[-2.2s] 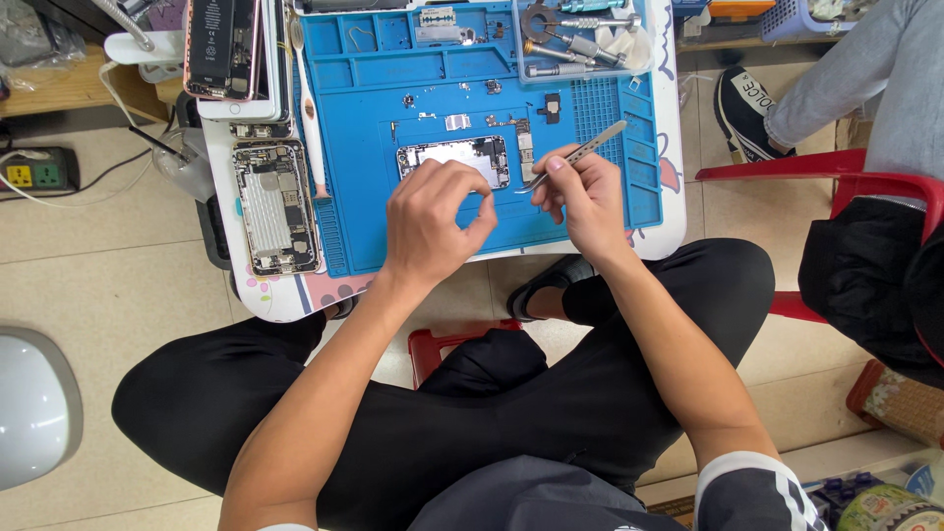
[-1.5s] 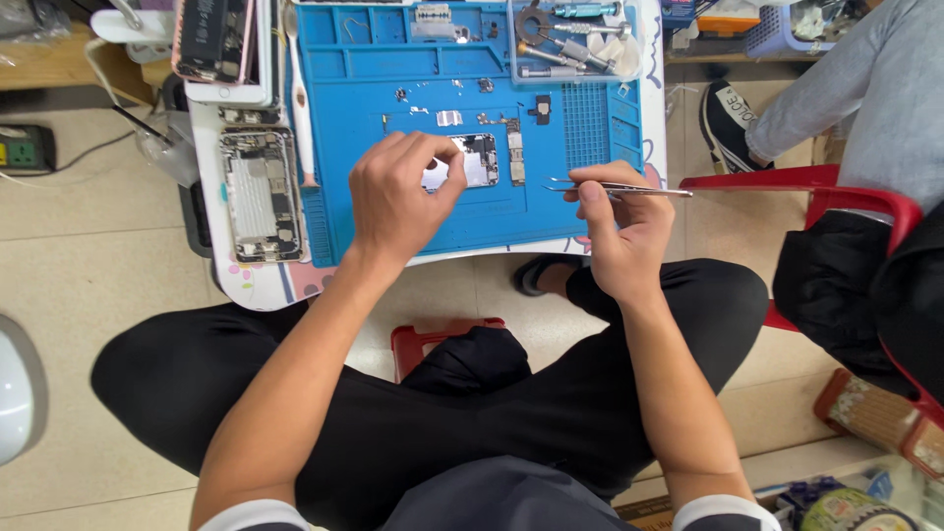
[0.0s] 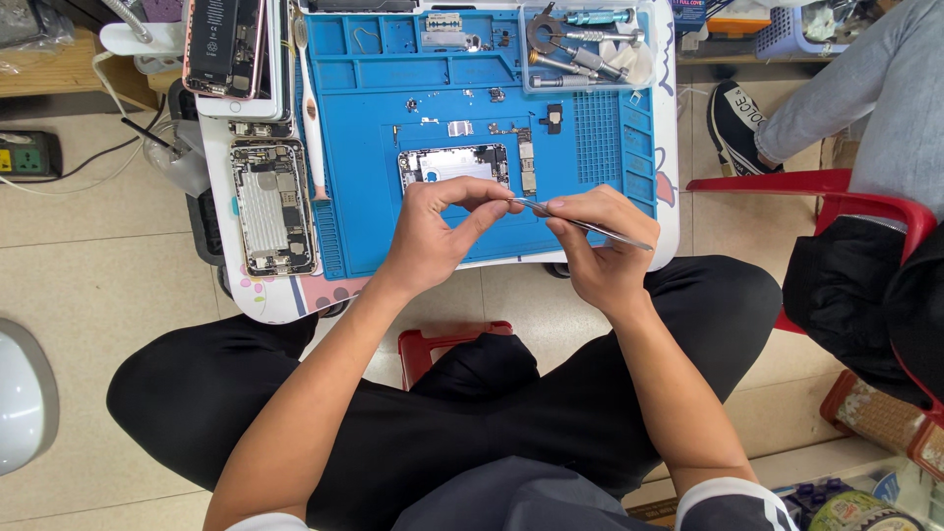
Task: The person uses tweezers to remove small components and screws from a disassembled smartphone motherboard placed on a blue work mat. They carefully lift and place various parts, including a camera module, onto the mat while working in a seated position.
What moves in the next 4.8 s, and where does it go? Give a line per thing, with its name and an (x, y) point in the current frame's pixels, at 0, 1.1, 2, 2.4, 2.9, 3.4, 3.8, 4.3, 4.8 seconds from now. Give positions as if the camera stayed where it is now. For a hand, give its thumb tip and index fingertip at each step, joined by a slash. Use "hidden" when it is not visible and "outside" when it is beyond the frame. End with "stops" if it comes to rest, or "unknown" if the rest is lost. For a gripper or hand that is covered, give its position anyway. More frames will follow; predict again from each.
curved metal tweezers: (584, 224) (547, 241) (440, 230) (438, 232) (443, 232) (515, 203) (609, 158) stops
left hand: (510, 200)/(521, 195) (498, 201)/(506, 195) (396, 186)/(409, 172) (412, 202)/(419, 188) (411, 201)/(419, 188) (430, 196)/(438, 185) (496, 214)/(497, 191) (500, 219)/(499, 187) (497, 226)/(496, 185)
right hand: (544, 208)/(545, 208) (523, 215)/(517, 219) (434, 226)/(427, 225) (429, 230)/(422, 229) (431, 230)/(425, 228) (491, 194)/(490, 190) (601, 169)/(607, 147) (598, 170)/(600, 155) (618, 64)/(616, 50)

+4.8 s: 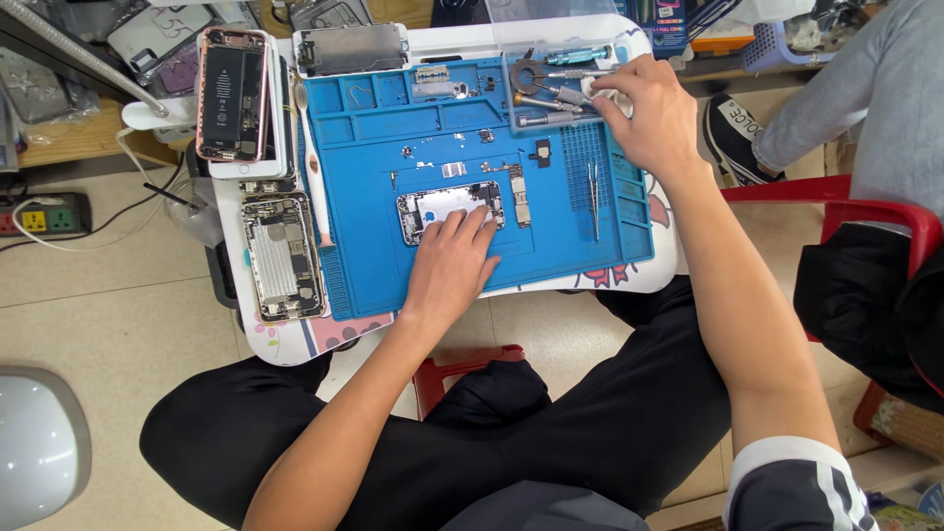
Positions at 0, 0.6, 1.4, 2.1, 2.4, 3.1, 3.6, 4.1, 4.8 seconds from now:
silver precision screwdriver: (572, 96) (578, 89) (539, 217) (530, 212) (523, 216) (499, 212) (496, 219) (500, 217) (506, 220)
right hand: (599, 99)/(597, 87) (585, 95)/(594, 80) (523, 226)/(522, 219) (512, 218)/(512, 209) (505, 223)/(507, 215) (498, 203)/(500, 202) (505, 220)/(497, 209) (508, 217)/(503, 208) (515, 207)/(508, 195)

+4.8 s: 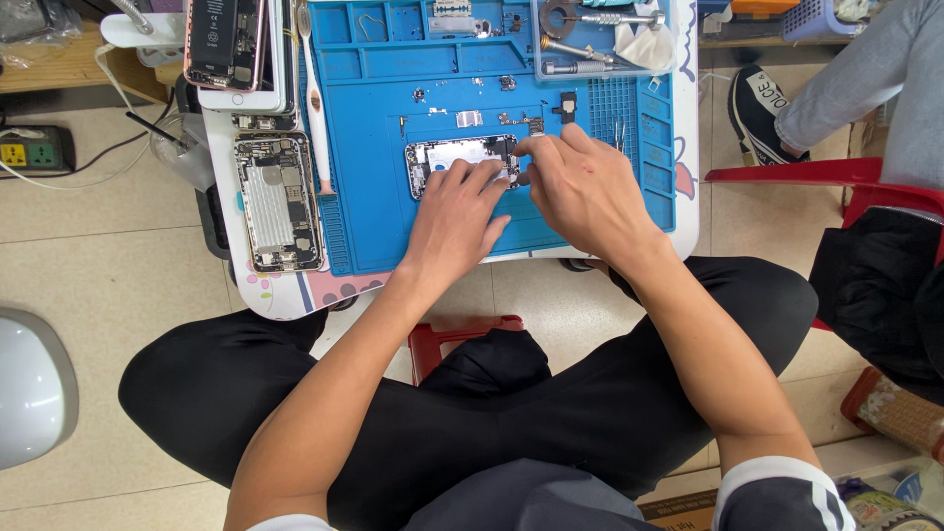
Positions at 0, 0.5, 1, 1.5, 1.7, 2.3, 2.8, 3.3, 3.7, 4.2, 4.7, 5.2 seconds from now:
curved metal tweezers: (619, 139) (619, 139) (619, 139) (619, 139) (619, 139) (619, 139) (619, 139) (619, 139) (619, 139) (653, 148) (587, 188) (567, 166)
silver precision screwdriver: (524, 176) (520, 176) (521, 176) (519, 173) (521, 174) (534, 179) (609, 100) (605, 38) stops
right hand: (535, 162)/(527, 149) (529, 172)/(524, 153) (530, 174)/(523, 160) (526, 168)/(521, 153) (531, 172)/(523, 150) (540, 187)/(533, 166) (588, 103)/(600, 94) (605, 43)/(605, 30) (627, 74)/(624, 68) (628, 147)/(632, 143) (549, 186)/(557, 168) (537, 182)/(531, 179)

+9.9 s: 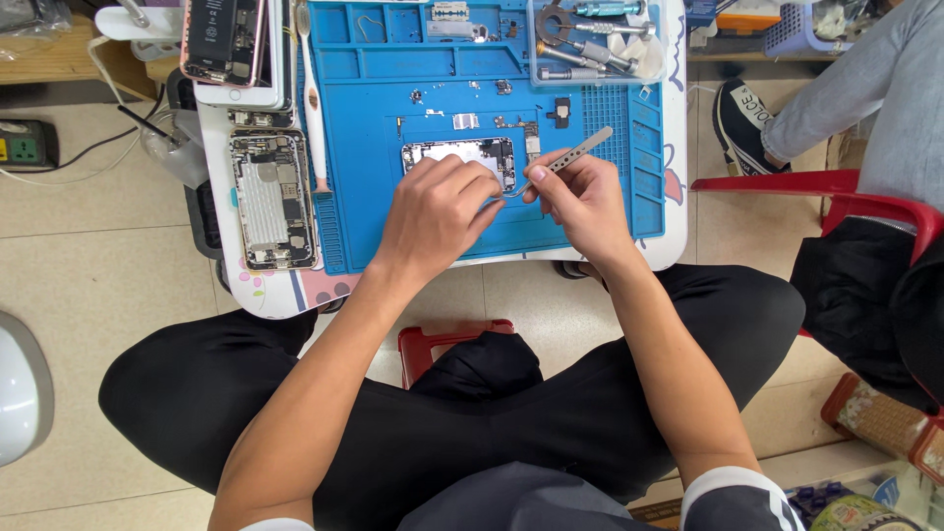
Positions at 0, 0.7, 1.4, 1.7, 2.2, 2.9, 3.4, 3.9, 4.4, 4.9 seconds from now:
curved metal tweezers: (568, 158) (558, 156) (526, 164) (522, 162) (527, 163) (525, 162) (523, 171) (522, 168) (529, 163) (544, 154)
left hand: (499, 197)/(494, 194) (489, 196)/(481, 200) (481, 214)/(480, 182) (483, 216)/(480, 184) (480, 216)/(481, 182) (482, 212)/(482, 182) (481, 212)/(483, 182) (481, 212)/(483, 182) (482, 204)/(483, 183) (486, 182)/(490, 181)
right hand: (534, 169)/(524, 176) (520, 172)/(511, 177) (515, 169)/(506, 166) (510, 170)/(504, 166) (511, 170)/(505, 168) (511, 170)/(503, 168) (517, 178)/(506, 173) (511, 176)/(504, 173) (511, 173)/(504, 172) (510, 168)/(503, 168)

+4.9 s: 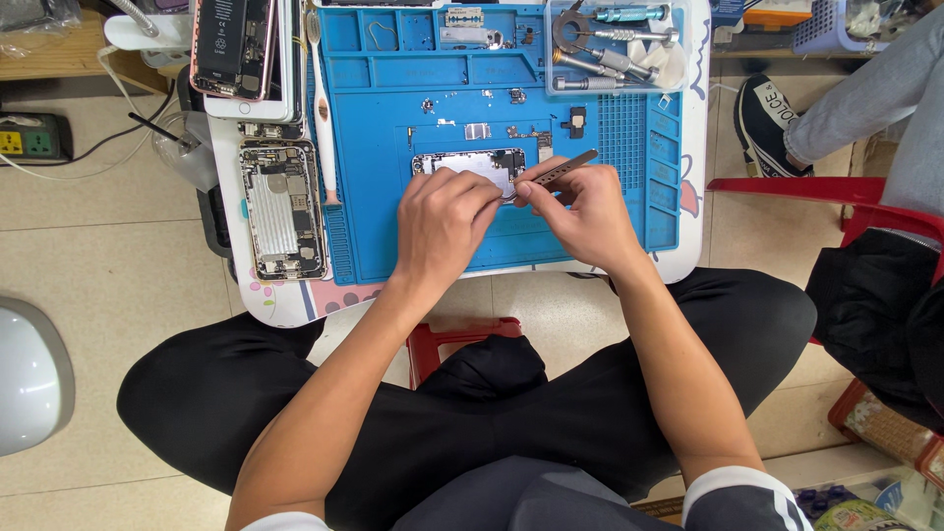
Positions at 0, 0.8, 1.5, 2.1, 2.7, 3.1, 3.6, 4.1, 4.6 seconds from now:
curved metal tweezers: (556, 173) (561, 171) (484, 230) (462, 236) (464, 232) (559, 183) (543, 183) (548, 178) (548, 173)
left hand: (496, 197)/(500, 196) (498, 200)/(500, 199) (441, 194)/(445, 186) (440, 180)/(411, 206) (451, 191)/(432, 199) (461, 188)/(460, 170) (495, 181)/(498, 164) (507, 174)/(509, 164) (507, 168)/(516, 159)
right hand: (521, 186)/(513, 186) (524, 187)/(515, 188) (459, 235)/(451, 233) (435, 241)/(429, 241) (436, 240)/(432, 238) (546, 172)/(526, 167) (525, 191)/(525, 182) (526, 205)/(528, 172) (525, 208)/(529, 161)

